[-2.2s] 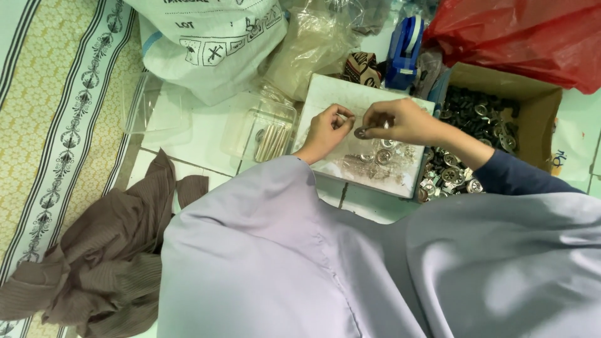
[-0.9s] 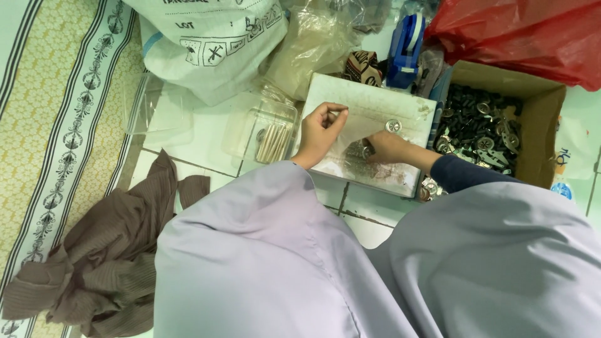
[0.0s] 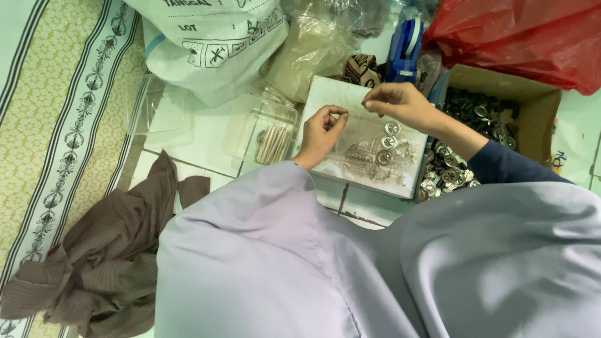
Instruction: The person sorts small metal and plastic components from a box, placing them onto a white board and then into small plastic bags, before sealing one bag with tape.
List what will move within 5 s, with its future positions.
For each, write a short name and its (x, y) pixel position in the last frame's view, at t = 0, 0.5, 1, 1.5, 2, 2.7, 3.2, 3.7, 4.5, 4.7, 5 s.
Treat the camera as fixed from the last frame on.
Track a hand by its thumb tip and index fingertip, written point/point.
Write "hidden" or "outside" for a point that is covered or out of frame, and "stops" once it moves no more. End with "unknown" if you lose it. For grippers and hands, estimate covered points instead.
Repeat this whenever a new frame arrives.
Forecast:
small clear plastic bag: (342, 140) (351, 116) (353, 140) (346, 144) (351, 110) (360, 138) (350, 140) (342, 116) (344, 151) (342, 150) (340, 147)
round metal disc: (392, 128) (392, 128) (385, 118) (366, 123) hidden hidden hidden hidden hidden hidden hidden
round metal disc: (389, 142) (389, 142) (389, 142) (389, 142) (389, 142) (388, 138) (375, 123) hidden hidden hidden hidden
round metal disc: (383, 157) (383, 157) (383, 157) (383, 157) (383, 157) (383, 157) (383, 157) (383, 157) (386, 108) (367, 132) hidden
left hand: (344, 117)/(345, 115) (346, 91)/(347, 90) (354, 118)/(356, 117) (353, 116)/(354, 115) (345, 77)/(347, 74) (368, 116)/(367, 109) (357, 114)/(359, 110) (333, 97)/(338, 90) (359, 129)/(358, 125) (358, 126)/(355, 123) (350, 123)/(349, 120)
right hand: (365, 107)/(363, 103) (401, 137)/(390, 121) (389, 122)/(388, 115) (372, 126)/(369, 119) (386, 137)/(380, 124) (381, 141)/(380, 136) (379, 133)/(379, 123) (379, 133)/(382, 128) (393, 107)/(392, 100) (374, 135)/(373, 127) (367, 134)/(365, 120)

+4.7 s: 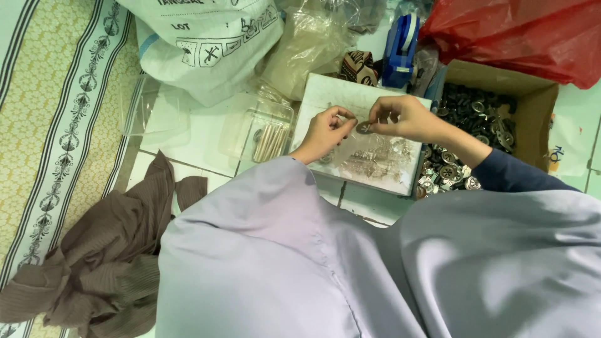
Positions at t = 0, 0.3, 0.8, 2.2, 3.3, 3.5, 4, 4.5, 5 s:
small clear plastic bag: (340, 146) (338, 143) (369, 114) (364, 109) (360, 116) (360, 121) (359, 123) (359, 122) (358, 117)
left hand: (355, 122)/(353, 118) (347, 118)/(347, 116) (361, 110)/(361, 110) (350, 134)/(341, 126) (342, 104)/(349, 104) (347, 99)/(354, 102) (348, 113)/(345, 105) (360, 126)/(350, 109) (339, 97)/(336, 96)
right hand: (372, 130)/(370, 123) (365, 129)/(363, 115) (336, 160)/(343, 137) (370, 125)/(366, 118) (373, 118)/(371, 120) (372, 129)/(366, 127) (375, 120)/(369, 116) (369, 122)/(367, 124) (382, 112)/(378, 115)

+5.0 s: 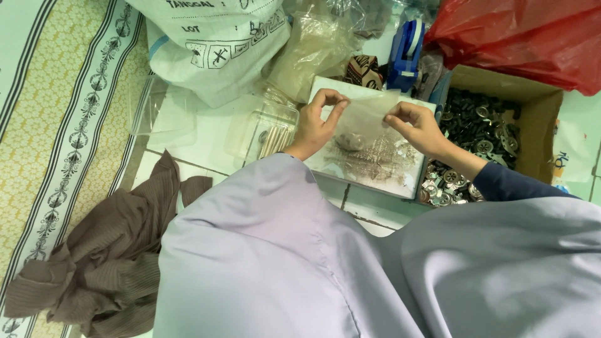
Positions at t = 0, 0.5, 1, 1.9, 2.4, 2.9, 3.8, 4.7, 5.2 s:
small clear plastic bag: (363, 122) (362, 124) (372, 139) (363, 128) (360, 123) (372, 134) (368, 141) stops
left hand: (345, 102)/(342, 101) (351, 123)/(342, 123) (364, 137)/(358, 138) (343, 101)/(344, 100) (348, 98)/(348, 91) (350, 111)/(359, 107) (353, 123)/(361, 112) (351, 124)/(350, 119) (343, 126)/(348, 123)
right hand: (387, 117)/(383, 120) (383, 122)/(382, 126) (392, 122)/(391, 132) (381, 101)/(379, 97) (374, 100)/(369, 91) (399, 104)/(392, 101) (381, 114)/(378, 110) (391, 116)/(383, 113) (390, 125)/(385, 121)

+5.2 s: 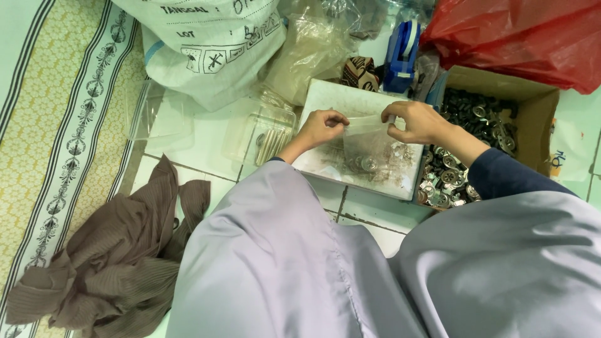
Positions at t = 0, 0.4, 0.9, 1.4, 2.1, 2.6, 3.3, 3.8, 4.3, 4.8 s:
small clear plastic bag: (366, 145) (365, 144) (364, 145) (364, 144) (363, 146) (363, 147) (362, 146) (366, 144) (364, 143) (362, 124)
left hand: (342, 126)/(347, 123) (345, 127)/(345, 114) (342, 127)/(348, 127) (347, 128)/(345, 117) (346, 133)/(346, 126) (346, 139)/(346, 136) (349, 138)/(350, 132) (354, 137)/(353, 129) (359, 139)/(353, 133) (355, 114)/(356, 110)
right hand: (389, 126)/(384, 121) (386, 117)/(383, 111) (386, 128)/(381, 124) (383, 125)/(381, 119) (380, 130)/(377, 119) (379, 135)/(376, 131) (380, 135)/(374, 130) (376, 134)/(372, 120) (371, 133)/(367, 128) (372, 113)/(366, 112)

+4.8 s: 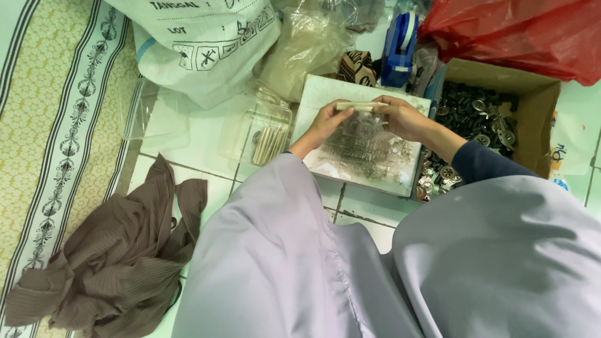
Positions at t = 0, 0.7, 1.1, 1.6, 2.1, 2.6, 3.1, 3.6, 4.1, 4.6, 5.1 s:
small clear plastic bag: (360, 120) (362, 116) (363, 116) (363, 115) (366, 127) (366, 133) (367, 134) (367, 136) (367, 136) (368, 136) (365, 127)
left hand: (353, 109)/(354, 105) (357, 104)/(357, 104) (360, 105)/(360, 105) (361, 101)/(354, 108) (359, 115)/(357, 126) (358, 120)/(353, 134) (359, 122)/(355, 134) (358, 123)/(355, 135) (359, 125)/(356, 135) (360, 124)/(356, 136) (360, 112)/(353, 130)
right hand: (370, 109)/(364, 108) (371, 98)/(363, 100) (370, 102)/(364, 100) (390, 74)/(391, 75) (401, 73)/(410, 69) (405, 73)/(405, 73) (407, 73)/(411, 78) (398, 85)/(413, 90) (399, 90)/(410, 93) (402, 94)/(404, 96) (380, 112)/(378, 112)

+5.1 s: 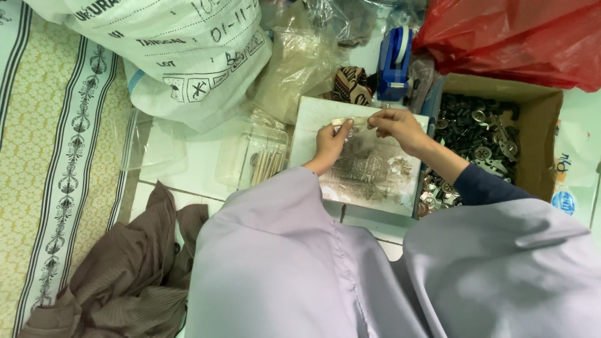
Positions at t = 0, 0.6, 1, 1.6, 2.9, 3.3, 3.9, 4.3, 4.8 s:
small clear plastic bag: (357, 135) (330, 141) (323, 141) (326, 134) (233, 156) (244, 172) (252, 167) (250, 167) (243, 158)
left hand: (351, 121)/(346, 139) (325, 131)/(329, 144) (323, 129)/(329, 144) (321, 132)/(327, 133) (235, 169)/(234, 163) (256, 179)/(244, 173) (271, 190)/(246, 159) (269, 190)/(247, 160) (258, 168)/(238, 153)
right hand: (372, 121)/(369, 120) (339, 132)/(337, 131) (329, 135)/(328, 133) (327, 132)/(346, 125) (243, 151)/(238, 151) (255, 161)/(248, 162) (269, 167)/(256, 146) (267, 161)/(253, 147) (268, 143)/(256, 135)

